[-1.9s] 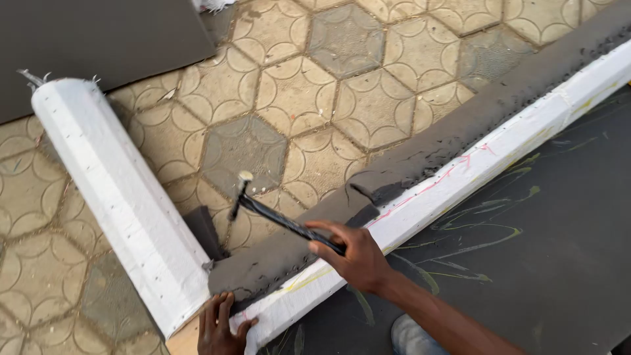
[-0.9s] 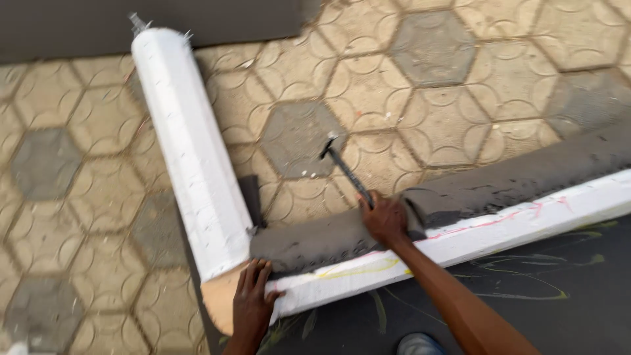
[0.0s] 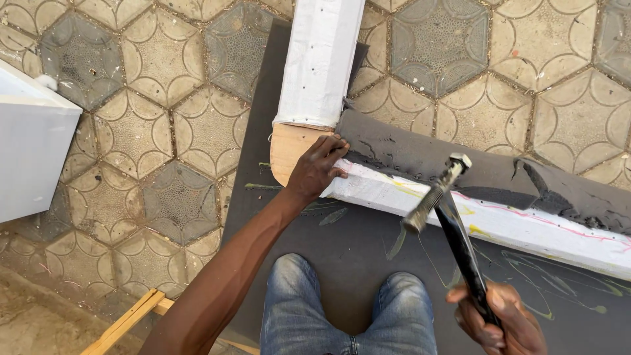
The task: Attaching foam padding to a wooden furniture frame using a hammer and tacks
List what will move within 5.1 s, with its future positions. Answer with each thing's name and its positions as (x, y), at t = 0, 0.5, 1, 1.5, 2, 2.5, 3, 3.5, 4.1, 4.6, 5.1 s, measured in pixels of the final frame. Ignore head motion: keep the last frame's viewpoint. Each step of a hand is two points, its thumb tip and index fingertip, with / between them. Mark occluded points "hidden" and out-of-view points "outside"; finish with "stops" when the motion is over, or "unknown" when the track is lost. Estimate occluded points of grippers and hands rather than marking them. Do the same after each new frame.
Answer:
black-handled tack hammer: (455, 232) (510, 250) (377, 173) (398, 174) (415, 175) (426, 184) (395, 200) (413, 205) (460, 255) outside (367, 212)
left hand: (344, 171)/(349, 145) (341, 166)/(350, 141) (341, 167)/(344, 150) (343, 169)/(343, 154) (341, 167)/(342, 152) (341, 167)/(342, 150) (347, 169)/(350, 153) (347, 163)/(343, 146) (342, 158)/(340, 138) (338, 158)/(340, 131) (345, 154)/(342, 133)
right hand: (494, 291)/(451, 293) (503, 311)/(472, 300) (394, 215)/(398, 186) (412, 222)/(423, 198) (422, 232)/(438, 207) (420, 238)/(440, 219) (399, 243)/(409, 219) (417, 247)/(428, 232) (477, 320)/(464, 279) outside (379, 250)/(383, 230)

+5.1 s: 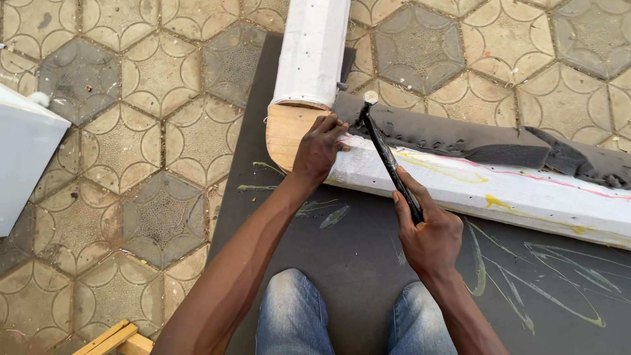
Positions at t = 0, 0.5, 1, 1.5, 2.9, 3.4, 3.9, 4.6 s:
black-handled tack hammer: (385, 153) (380, 144) (417, 157) (526, 230) (387, 105) (420, 159) (451, 183) (350, 128)
left hand: (352, 144)/(349, 126) (352, 143)/(343, 128) (348, 143)/(344, 125) (346, 142)/(342, 118) (348, 141)/(325, 120) (342, 143)/(331, 110) (341, 137)/(335, 117) (347, 137)/(320, 119)
right hand: (398, 193)/(401, 166) (401, 183)/(406, 157) (446, 220)/(436, 185) (518, 289)/(492, 249) (405, 165)/(413, 139) (454, 217)/(436, 181) (480, 251)/(463, 229) (371, 164)/(364, 141)

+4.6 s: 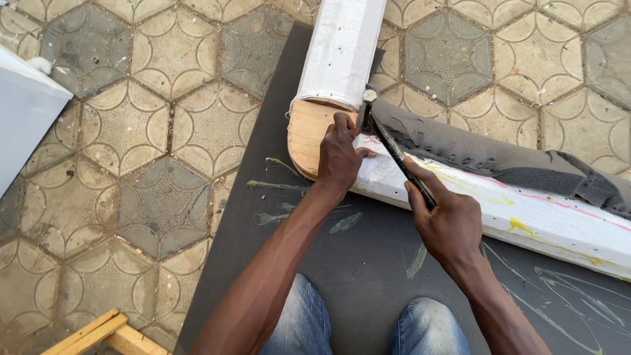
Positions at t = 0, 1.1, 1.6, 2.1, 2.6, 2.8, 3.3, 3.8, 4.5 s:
black-handled tack hammer: (392, 148) (498, 238) outside outside outside (630, 132) outside outside outside
left hand: (377, 151)/(352, 129) (376, 163)/(372, 124) (549, 189)/(560, 160) (586, 206)/(594, 151) (601, 202)/(604, 167) (592, 200)/(596, 169) (621, 205)/outside outside outside
right hand: (412, 187)/(407, 162) (524, 301)/(508, 262) outside (628, 189)/outside (627, 190)/outside (621, 192)/outside outside outside outside

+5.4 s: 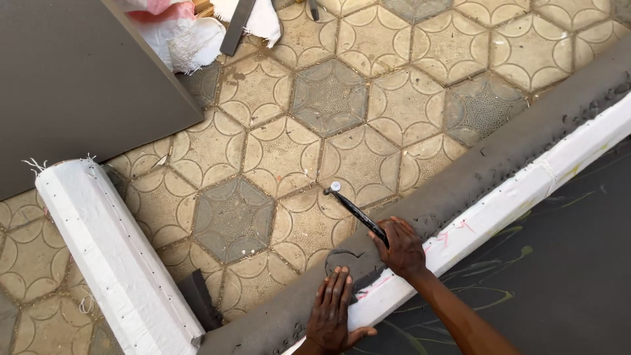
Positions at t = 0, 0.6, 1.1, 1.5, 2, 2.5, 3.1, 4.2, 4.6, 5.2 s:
right hand: (373, 232)/(381, 228) (374, 232)/(383, 231) (376, 235)/(383, 235) (374, 232)/(391, 235) (379, 234)/(394, 234) (372, 231)/(389, 233) (372, 228)/(380, 226) stops

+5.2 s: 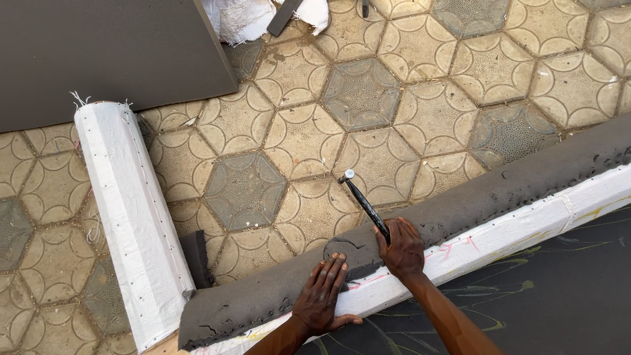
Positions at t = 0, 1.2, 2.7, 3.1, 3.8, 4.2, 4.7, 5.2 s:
black-handled tack hammer: (366, 204) (368, 204) (367, 201) (367, 202) (369, 201) (371, 205) (373, 193) (376, 182)
left hand: (364, 324)/(346, 265) (366, 322)/(349, 263) (366, 320)/(349, 262) (366, 318)/(348, 262) (368, 319)/(350, 261) (370, 324)/(352, 266) (375, 323)/(357, 267) (377, 326)/(359, 270)
right hand: (377, 228)/(384, 228) (379, 226)/(386, 226) (378, 225)/(386, 225) (378, 225)/(386, 224) (381, 224)/(388, 224) (384, 229)/(392, 230) (385, 216)/(398, 213) (385, 194)/(395, 190)

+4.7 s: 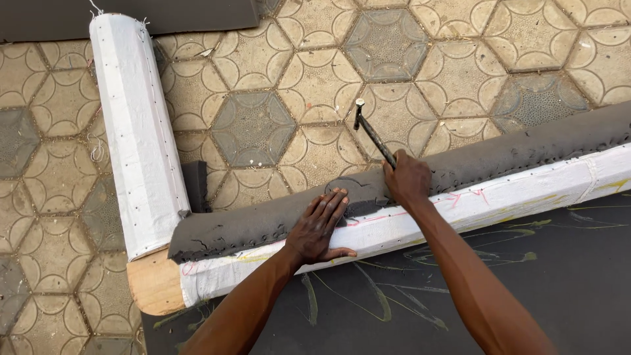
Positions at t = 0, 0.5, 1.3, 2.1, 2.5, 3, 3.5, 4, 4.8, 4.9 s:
black-handled tack hammer: (376, 139) (380, 133) (390, 131) (358, 156) (458, 145) (406, 132) (471, 151) (422, 127) (387, 149) (387, 148)
right hand: (384, 163)/(398, 163) (388, 146)/(399, 144) (390, 158)/(395, 160) (358, 191)/(365, 187) (425, 166)/(421, 170) (414, 165)/(403, 175) (497, 194)/(473, 193) (410, 173)/(412, 172) (390, 176)/(398, 169) (391, 175)/(399, 168)

